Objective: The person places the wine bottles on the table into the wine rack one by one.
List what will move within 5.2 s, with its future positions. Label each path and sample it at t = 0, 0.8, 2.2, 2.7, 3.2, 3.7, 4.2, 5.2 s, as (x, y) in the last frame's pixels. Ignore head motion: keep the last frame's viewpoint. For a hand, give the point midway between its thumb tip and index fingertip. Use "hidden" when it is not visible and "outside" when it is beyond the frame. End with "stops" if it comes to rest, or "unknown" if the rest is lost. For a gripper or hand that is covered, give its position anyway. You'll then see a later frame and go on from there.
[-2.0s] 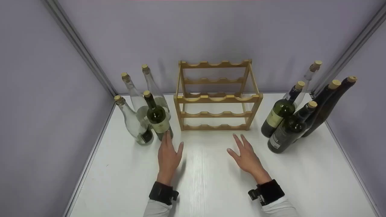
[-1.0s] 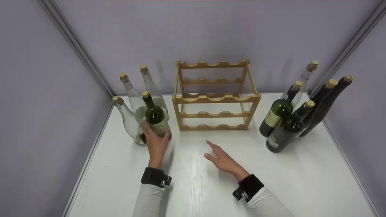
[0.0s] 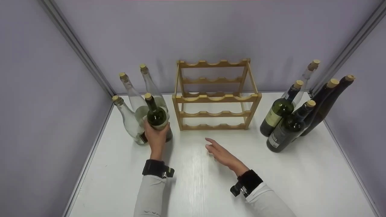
green wine bottle with cream label: (157, 119) (180, 131) (193, 148) (196, 149) (202, 147) (217, 142) (227, 141) (248, 141)
left hand: (158, 119) (179, 131) (196, 146) (201, 148) (206, 147) (202, 141) (194, 137) (206, 142)
right hand: (205, 142) (211, 140) (212, 156) (216, 158) (222, 157) (236, 152) (248, 151) (269, 153)

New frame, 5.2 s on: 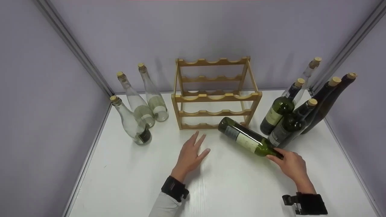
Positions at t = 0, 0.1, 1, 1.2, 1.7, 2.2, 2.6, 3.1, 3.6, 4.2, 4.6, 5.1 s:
green wine bottle with cream label: (249, 140) (249, 140) (252, 137) (249, 136) (243, 131) (237, 126) (235, 122) (234, 117) (233, 113) (232, 110) stops
left hand: (206, 142) (209, 143) (214, 145) (214, 145) unknown
right hand: (270, 152) (271, 153) (271, 153) (269, 153) (257, 150) (246, 147) (242, 144) (238, 138) (235, 132) (233, 127) stops

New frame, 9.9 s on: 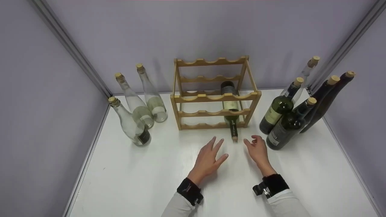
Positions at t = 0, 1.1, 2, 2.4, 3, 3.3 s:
green wine bottle with dark gray label: (288, 126) (288, 126) (288, 126) (288, 127) (286, 128) (280, 129)
right hand: (248, 138) (284, 136) (283, 131) (283, 132) (280, 133) (277, 133)

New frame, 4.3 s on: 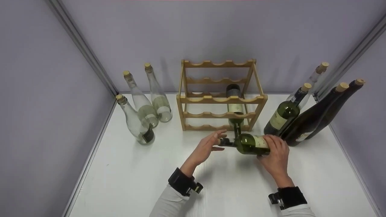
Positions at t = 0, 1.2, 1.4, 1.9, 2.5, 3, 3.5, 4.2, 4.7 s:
green wine bottle with dark gray label: (256, 145) (246, 148) (241, 146) (229, 144) (218, 143) (209, 142) (204, 140) (202, 138) (204, 137)
left hand: (222, 133) (221, 159) (218, 159) (207, 157) (196, 158) (189, 158) (185, 156) stops
right hand: (261, 145) (250, 147) (250, 146) (252, 141) (243, 144) (241, 145) (240, 146) unknown

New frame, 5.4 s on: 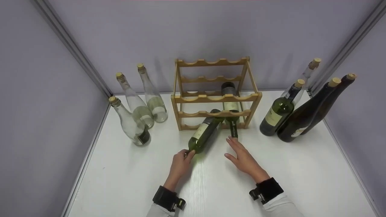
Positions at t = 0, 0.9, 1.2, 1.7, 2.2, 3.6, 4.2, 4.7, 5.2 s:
green wine bottle with dark gray label: (204, 133) (210, 130) (211, 128) (212, 129) (213, 130) (213, 118) (212, 112) (212, 109) (212, 108)
left hand: (192, 151) (202, 149) (206, 149) (211, 151) (214, 157) (216, 141) (215, 134) (216, 131) (215, 129)

